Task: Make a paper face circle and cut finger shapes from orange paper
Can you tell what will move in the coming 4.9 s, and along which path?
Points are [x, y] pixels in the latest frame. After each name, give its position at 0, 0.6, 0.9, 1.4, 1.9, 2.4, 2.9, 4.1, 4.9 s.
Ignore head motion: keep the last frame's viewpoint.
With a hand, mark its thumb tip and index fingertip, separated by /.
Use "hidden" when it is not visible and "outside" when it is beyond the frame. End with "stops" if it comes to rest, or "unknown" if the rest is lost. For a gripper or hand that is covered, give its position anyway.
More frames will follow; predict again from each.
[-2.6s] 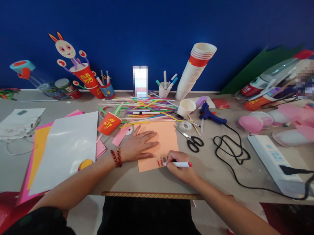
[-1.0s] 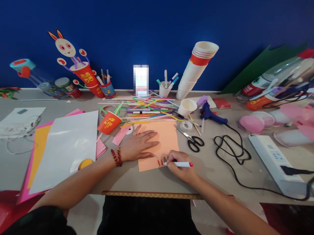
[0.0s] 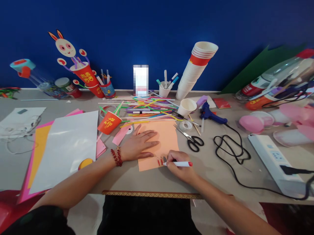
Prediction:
white marker with red end: [179, 164] [178, 163] [178, 163] [178, 163] [179, 163] [188, 159] [194, 160] [205, 169] [150, 99]
red marker cap: hidden hidden hidden hidden hidden [143, 135] [149, 141] hidden hidden
left hand: [154, 155]/[159, 143] [154, 155]/[159, 143] [154, 155]/[159, 143] [153, 155]/[159, 143] [153, 156]/[159, 143] [146, 142]/[150, 132] [150, 142]/[152, 141] [177, 166]/[167, 175] [152, 104]/[150, 106]
right hand: [168, 161]/[172, 165] [168, 161]/[172, 166] [168, 161]/[172, 165] [168, 160]/[172, 165] [167, 159]/[171, 164] [174, 154]/[176, 157] [180, 150]/[175, 152] [193, 146]/[178, 158] [194, 142]/[191, 141]

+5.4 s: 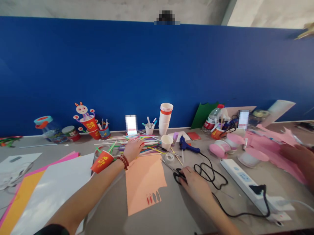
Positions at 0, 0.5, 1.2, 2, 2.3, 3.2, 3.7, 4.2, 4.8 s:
orange paper sheet: [145, 182] [145, 182] [145, 182] [145, 182] [145, 179] [149, 186] [153, 164] [137, 150] [118, 140]
white marker with red end: [143, 139] [146, 127] [154, 122] [152, 126] stops
black-handled scissors: [176, 172] [173, 171] [173, 171] [183, 167] [184, 171] [183, 174] [195, 177] [176, 161] [155, 184]
left hand: [145, 144]/[143, 146] [141, 128]/[141, 131] [142, 124]/[147, 125] [134, 209]/[142, 183] [132, 215]/[138, 193] [137, 223]/[142, 217] [119, 198]/[123, 170] [136, 174]/[139, 173] [129, 160]/[132, 174]
right hand: [183, 177]/[181, 175] [179, 174]/[178, 173] [179, 174]/[178, 172] [184, 172]/[182, 167] [181, 177]/[180, 176] [168, 179]/[175, 177] [170, 175]/[181, 173] [162, 165]/[168, 161] [151, 190]/[155, 189]

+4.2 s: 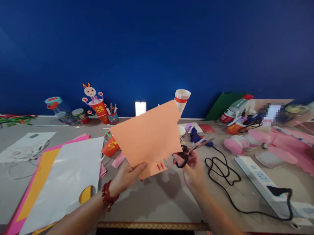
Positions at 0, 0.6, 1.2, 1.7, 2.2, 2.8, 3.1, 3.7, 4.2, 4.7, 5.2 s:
orange paper sheet: [148, 138] [128, 128] [133, 130] [134, 131] [134, 132] [135, 132] [135, 132] [136, 132] [137, 132] [138, 133] [139, 133]
black-handled scissors: [187, 153] [162, 170] stops
left hand: [147, 163]/[149, 161] [139, 148]/[142, 161] [144, 154]/[147, 171] [145, 156]/[148, 173] [145, 157]/[149, 173] [146, 156]/[150, 172] [146, 156]/[150, 171] [144, 156]/[148, 172] [144, 155]/[146, 174] [143, 154]/[144, 173] [142, 154]/[143, 169]
right hand: [175, 156]/[182, 153] [161, 179]/[164, 178] [165, 176]/[162, 179] [165, 174]/[163, 178] [164, 174]/[163, 178] [165, 173]/[163, 178] [165, 173]/[163, 178] [164, 173]/[165, 179] [164, 174]/[167, 180] stops

